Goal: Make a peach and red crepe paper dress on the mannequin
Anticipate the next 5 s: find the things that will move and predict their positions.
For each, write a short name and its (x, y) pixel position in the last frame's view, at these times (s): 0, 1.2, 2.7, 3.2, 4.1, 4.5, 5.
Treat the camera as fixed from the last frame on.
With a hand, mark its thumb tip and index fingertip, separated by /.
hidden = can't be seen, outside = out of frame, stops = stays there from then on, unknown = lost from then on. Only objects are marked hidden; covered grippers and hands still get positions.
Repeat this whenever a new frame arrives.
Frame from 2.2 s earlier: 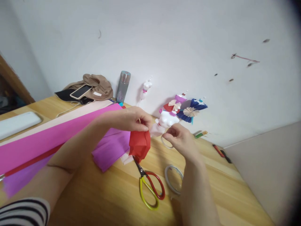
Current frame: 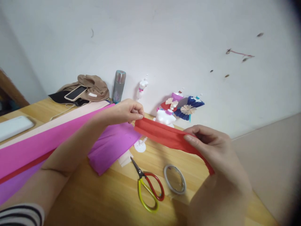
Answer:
red crepe paper strip: (167, 137) (166, 136) (170, 132) (175, 129) (171, 127) (168, 127) (168, 125)
left hand: (139, 119)/(140, 121) (142, 120)/(142, 123) (143, 115)/(141, 118) (141, 117)/(137, 122) (144, 109)/(142, 111) (145, 109)/(145, 111) (150, 110)/(150, 111)
right hand: (181, 134)/(185, 138) (184, 137)/(181, 138) (187, 134)/(185, 139) (190, 132)/(189, 137) (190, 129)/(191, 135) (185, 125)/(183, 129) (183, 124)/(179, 124)

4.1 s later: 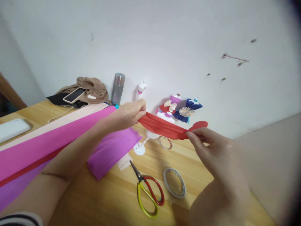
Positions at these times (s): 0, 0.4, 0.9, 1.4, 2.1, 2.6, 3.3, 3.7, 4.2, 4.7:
left hand: (143, 112)/(141, 114) (145, 112)/(144, 114) (150, 113)/(149, 114) (147, 117)/(146, 118) (138, 126)/(140, 126) (137, 131)/(138, 131) (138, 133)/(138, 131) (138, 134)/(138, 133) (140, 135)/(139, 133) (142, 131)/(150, 127)
right hand: (189, 132)/(190, 138) (184, 128)/(183, 132) (182, 127)/(178, 127) (189, 128)/(184, 127) (187, 128)/(183, 128) (184, 125)/(182, 125) (181, 125)/(178, 124) (179, 125)/(175, 123) (175, 122)/(171, 120) (176, 123)/(172, 122)

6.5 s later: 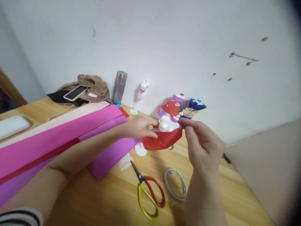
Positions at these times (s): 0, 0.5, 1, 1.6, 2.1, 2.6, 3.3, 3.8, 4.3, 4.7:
red crepe paper strip: (166, 139) (167, 137) (167, 136) (159, 135) (160, 133) (159, 130) (158, 133) (164, 134) (161, 135) (160, 133)
white miniature mannequin on a stand: (166, 125) (167, 124) (165, 123) (165, 124) (167, 122) (165, 118) (166, 118) (178, 117) (174, 118) (172, 118)
left hand: (159, 138)/(152, 133) (160, 138)/(165, 117) (160, 137)/(159, 129) (158, 137)/(160, 130) (161, 135)/(161, 131) (160, 130)/(155, 130) (159, 130)/(158, 130) (150, 116)/(153, 118) unknown
right hand: (188, 126)/(179, 121) (197, 125)/(170, 121) (177, 135)/(172, 122) (166, 127)/(166, 125) (169, 130)/(168, 121) (161, 130)/(160, 122) (158, 125)/(161, 121) (171, 122)/(172, 122) (167, 123)/(168, 121) (164, 123)/(167, 121)

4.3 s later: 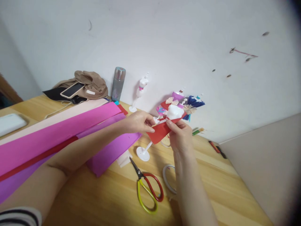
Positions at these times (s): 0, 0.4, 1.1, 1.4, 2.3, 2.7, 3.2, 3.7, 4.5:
red crepe paper strip: (160, 132) (159, 130) (158, 129) (158, 128) (158, 129) (158, 130) (156, 131) (153, 133) (153, 129)
white miniature mannequin on a stand: (173, 114) (171, 115) (167, 115) (167, 114) (168, 115) (167, 116) (173, 115) (165, 114) (155, 114)
right hand: (166, 120)/(166, 118) (163, 120)/(166, 118) (159, 120)/(162, 119) (159, 120)/(162, 119) (160, 121)/(163, 119) (158, 121)/(161, 119) (166, 122)/(165, 119) (159, 121)/(159, 120) (157, 123)/(154, 119)

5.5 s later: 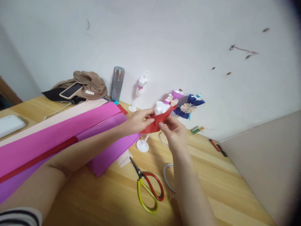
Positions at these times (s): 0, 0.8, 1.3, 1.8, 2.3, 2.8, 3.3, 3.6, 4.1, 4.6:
red crepe paper strip: (155, 124) (155, 129) (153, 130) (153, 130) (153, 131) (153, 130) (154, 131) (155, 130) (164, 127) (162, 124)
white miniature mannequin on a stand: (160, 110) (162, 112) (161, 114) (160, 114) (161, 114) (162, 114) (163, 115) (164, 115) (178, 112) (173, 112)
left hand: (155, 119)/(157, 120) (157, 124)/(160, 122) (160, 124)/(161, 124) (158, 125)/(160, 124) (159, 124)/(158, 124) (159, 124)/(159, 123) (160, 125)/(161, 123) (159, 125)/(160, 120) (151, 113)/(154, 113) (145, 101)/(146, 102)
right hand: (157, 122)/(158, 117) (160, 122)/(159, 117) (159, 123)/(159, 119) (157, 124)/(157, 118) (158, 123)/(157, 118) (159, 123)/(158, 119) (158, 125)/(159, 120) (160, 123)/(161, 119) (174, 117)/(172, 117) (167, 118)/(169, 114)

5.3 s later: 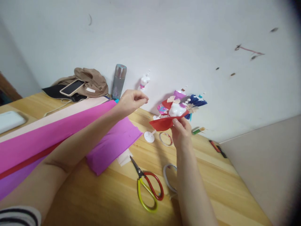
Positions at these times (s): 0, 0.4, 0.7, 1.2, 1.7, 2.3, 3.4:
purple crepe paper piece: (113, 144) (113, 144) (113, 144) (106, 142) (143, 138) (105, 72) (105, 136)
peach crepe paper piece: hidden hidden hidden hidden (96, 158) (96, 158) (141, 143)
left hand: (147, 101)/(148, 102) (122, 74)/(124, 78) (122, 85)/(122, 89) (126, 96)/(125, 102) (142, 135)/(150, 118) (71, 63)/(74, 57) (135, 137)/(141, 126)
right hand: (173, 119)/(170, 114) (216, 117)/(197, 116) unknown

